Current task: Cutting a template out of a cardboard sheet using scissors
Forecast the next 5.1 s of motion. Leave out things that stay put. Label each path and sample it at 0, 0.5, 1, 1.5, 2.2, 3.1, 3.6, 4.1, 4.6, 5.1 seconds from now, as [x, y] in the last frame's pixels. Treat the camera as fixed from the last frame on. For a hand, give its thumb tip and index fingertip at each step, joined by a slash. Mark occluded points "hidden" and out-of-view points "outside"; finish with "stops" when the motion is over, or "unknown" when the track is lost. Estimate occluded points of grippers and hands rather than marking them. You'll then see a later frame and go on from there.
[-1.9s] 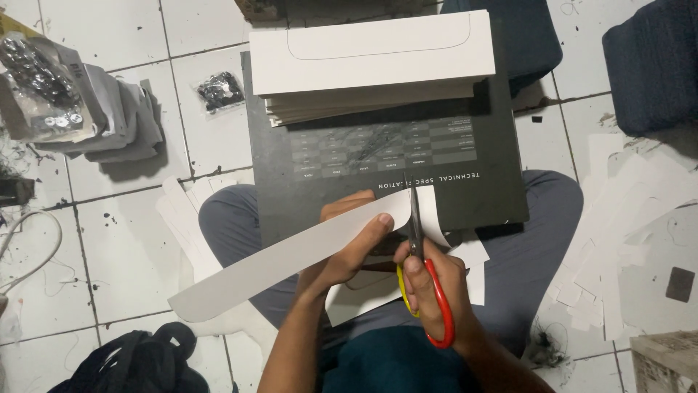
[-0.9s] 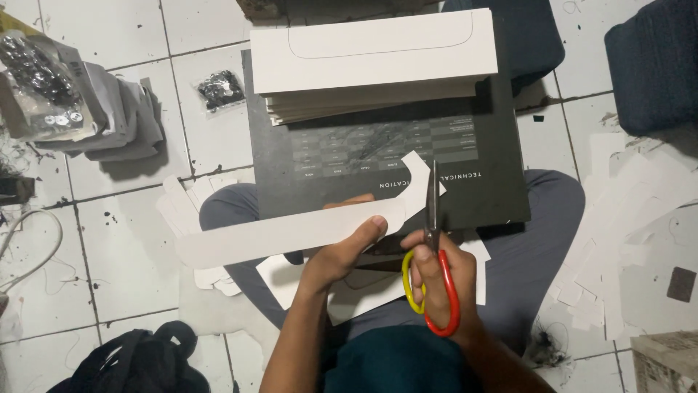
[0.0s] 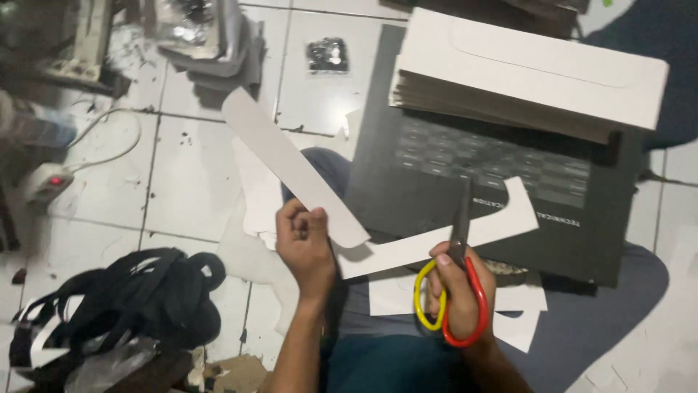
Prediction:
scissors with red and yellow handles: [456, 262] [448, 260] [498, 275] [509, 259] [508, 262] [520, 284] [500, 284] [503, 287] stops
rounded white cardboard strip: [294, 169] [248, 175] hidden hidden hidden hidden hidden hidden hidden hidden
white cardboard sheet with template outline: [532, 69] [532, 69] [532, 69] [508, 65] [349, 246] [399, 187] [399, 192] [408, 202] stops
left hand: [320, 210]/[313, 204] [235, 196]/[224, 183] [481, 154]/[490, 132] [510, 99]/[524, 75] [399, 224]/[402, 217] [467, 216]/[468, 238] [482, 230]/[478, 248] [470, 226]/[473, 246] [470, 230]/[473, 249] [467, 225]/[471, 242]
right hand: [446, 258]/[429, 254] [434, 257]/[421, 255] [483, 264]/[472, 259] [494, 253]/[479, 248] [522, 256]/[481, 232] [515, 284]/[485, 256] [490, 279]/[472, 261] [493, 283]/[476, 256] [503, 284]/[476, 262] [504, 286]/[473, 275]

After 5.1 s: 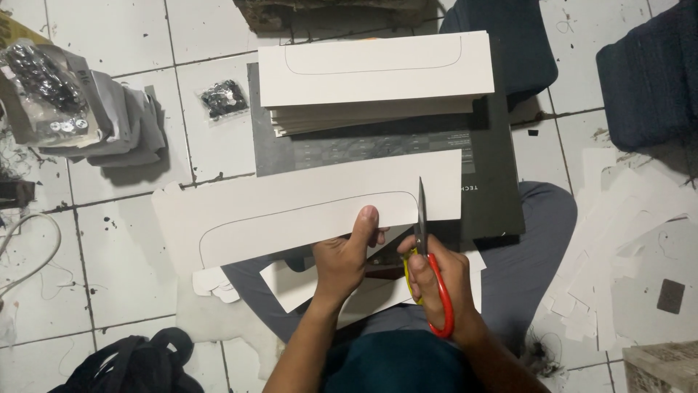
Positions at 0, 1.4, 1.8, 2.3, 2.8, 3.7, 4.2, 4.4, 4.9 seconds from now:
scissors with red and yellow handles: [424, 255] [407, 262] [409, 260] [411, 258] [409, 258] [404, 263] [397, 268] [395, 270] [392, 271]
white cardboard sheet with template outline: [316, 211] [293, 163] [303, 171] [302, 172] [298, 156] [312, 139] [314, 132] [319, 132] [326, 132]
left hand: [370, 213]/[383, 226] [369, 205]/[358, 246] [373, 208]/[362, 252] [376, 210]/[370, 252] [374, 207]/[364, 245] [369, 208]/[363, 229] [363, 211]/[356, 232] [360, 214]/[351, 233] [357, 216]/[344, 240]
right hand: [416, 256]/[397, 254] [406, 261]/[379, 256] [405, 258]/[384, 265] [403, 257]/[391, 273] [403, 258]/[387, 264] [400, 263]/[380, 265] [394, 270]/[377, 275] [389, 272]/[376, 279] [389, 276]/[376, 285]

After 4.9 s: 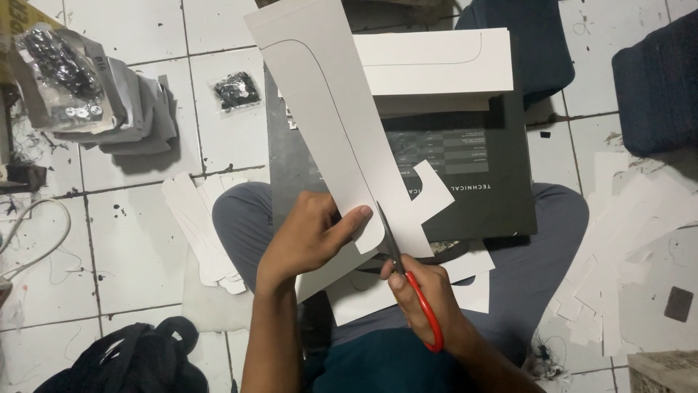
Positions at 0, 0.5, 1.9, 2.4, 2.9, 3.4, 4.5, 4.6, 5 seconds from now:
scissors with red and yellow handles: [400, 271] [400, 272] [401, 273] [402, 276] [413, 265] [417, 264] [417, 263] [417, 263] [405, 275]
white cardboard sheet with template outline: [340, 129] [345, 129] [357, 133] [391, 140] [375, 145] [379, 149] [380, 155] [379, 156] [361, 179]
left hand: [368, 214]/[354, 238] [367, 215]/[348, 239] [354, 199]/[343, 224] [358, 204]/[343, 224] [374, 209]/[364, 234] [378, 214]/[369, 237] [379, 212]/[375, 236] [379, 213]/[374, 236] [349, 192]/[347, 216]
right hand: [398, 275]/[383, 285] [396, 276]/[382, 286] [395, 275]/[375, 272] [406, 283]/[377, 277] [396, 266]/[391, 263] [403, 265]/[397, 270] [404, 263]/[401, 267] [401, 262]/[401, 268] [394, 287]/[385, 275]

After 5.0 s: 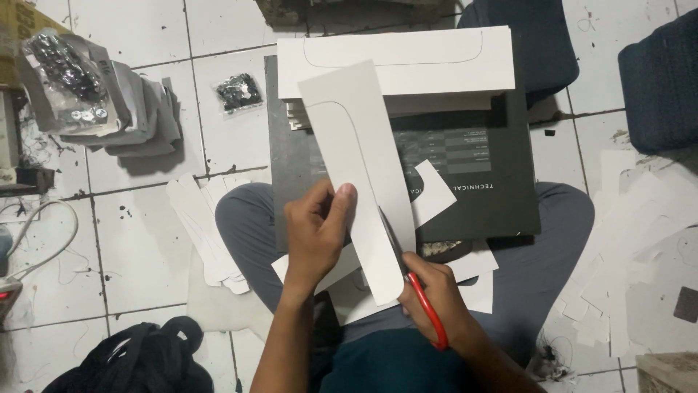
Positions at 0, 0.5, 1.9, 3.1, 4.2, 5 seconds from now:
scissors with red and yellow handles: [408, 274] [418, 266] [420, 259] [419, 263] [431, 256] [428, 257]
white cardboard sheet with template outline: [362, 177] [381, 192] [400, 237] [398, 259] [408, 285] [385, 285]
left hand: [350, 190]/[348, 215] [370, 208]/[363, 236] [374, 203]/[366, 230] [373, 200]/[367, 224] [400, 221]/[387, 242] [394, 222]/[382, 242]
right hand: [396, 285]/[388, 274] [391, 276]/[396, 263] [401, 266]/[400, 255] [403, 266]/[400, 264] [416, 251]/[405, 245] [415, 254]/[406, 264]

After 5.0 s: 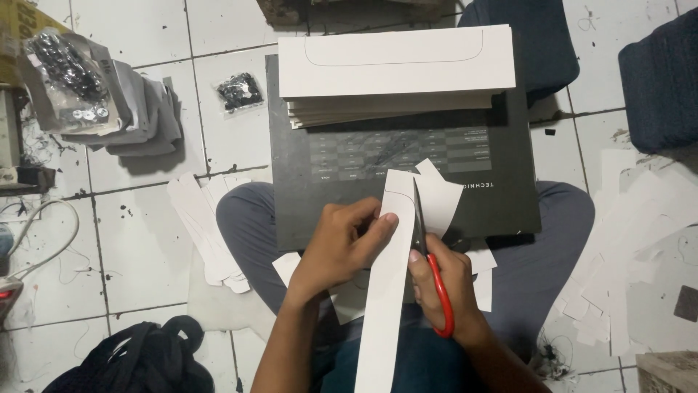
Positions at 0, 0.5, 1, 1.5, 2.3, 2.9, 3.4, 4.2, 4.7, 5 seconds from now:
scissors with red and yellow handles: [428, 257] [431, 257] [446, 250] [431, 252] [440, 250] [441, 250] [441, 253] [435, 254] stops
white cardboard sheet with template outline: [385, 284] [384, 265] [406, 271] [365, 264] [380, 282] [375, 285] [363, 277] [336, 262] [326, 254] [322, 247]
left hand: [393, 222]/[381, 241] [388, 211]/[389, 234] [432, 308]/[426, 206] [392, 251]/[408, 240] [422, 230]/[421, 246] [422, 228]/[423, 244] [423, 223]/[415, 241] [410, 220]/[402, 243] [404, 216]/[397, 236] [403, 215]/[393, 235]
right hand: [414, 253]/[406, 264] [417, 252]/[408, 264] [439, 249]/[419, 260] [428, 248]/[401, 248] [434, 250]/[415, 257] [436, 249]/[414, 251] [439, 251]/[415, 249] [430, 251]/[408, 251] [426, 250]/[406, 254] [424, 251]/[406, 257]

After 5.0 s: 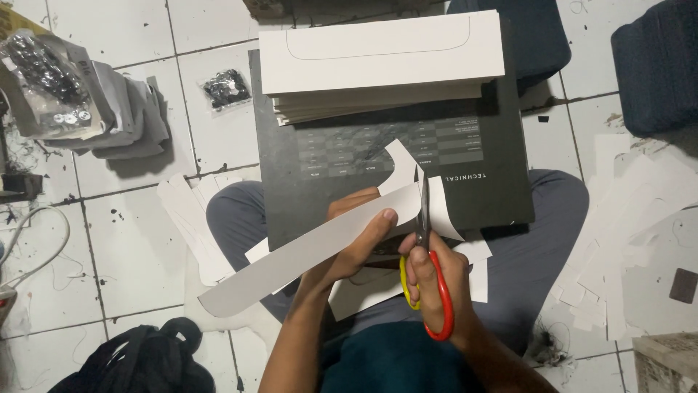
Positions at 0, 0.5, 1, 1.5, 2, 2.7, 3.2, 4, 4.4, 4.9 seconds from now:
scissors with red and yellow handles: [424, 252] [424, 253] [424, 255] [424, 254] [436, 242] [368, 268] [367, 270] [414, 236] [414, 232] [419, 234]
white cardboard sheet with template outline: [312, 249] [303, 244] [298, 238] [299, 235] [321, 222] [214, 213] [177, 250] hidden hidden hidden
left hand: [393, 214]/[383, 234] [386, 215]/[377, 233] [382, 216]/[372, 234] [381, 214]/[374, 231] [393, 240]/[386, 213] [223, 240]/[207, 226] [169, 283]/[152, 278] [365, 120]/[358, 78] [355, 113]/[366, 77] [352, 107]/[368, 82]
right hand: [416, 249]/[398, 256] [415, 252]/[401, 259] [413, 252]/[403, 261] [414, 252]/[403, 261] [421, 242]/[421, 249] [349, 271]/[349, 278] [351, 275]/[350, 280] [400, 240]/[392, 241] [400, 235]/[394, 239] [406, 234]/[398, 239]

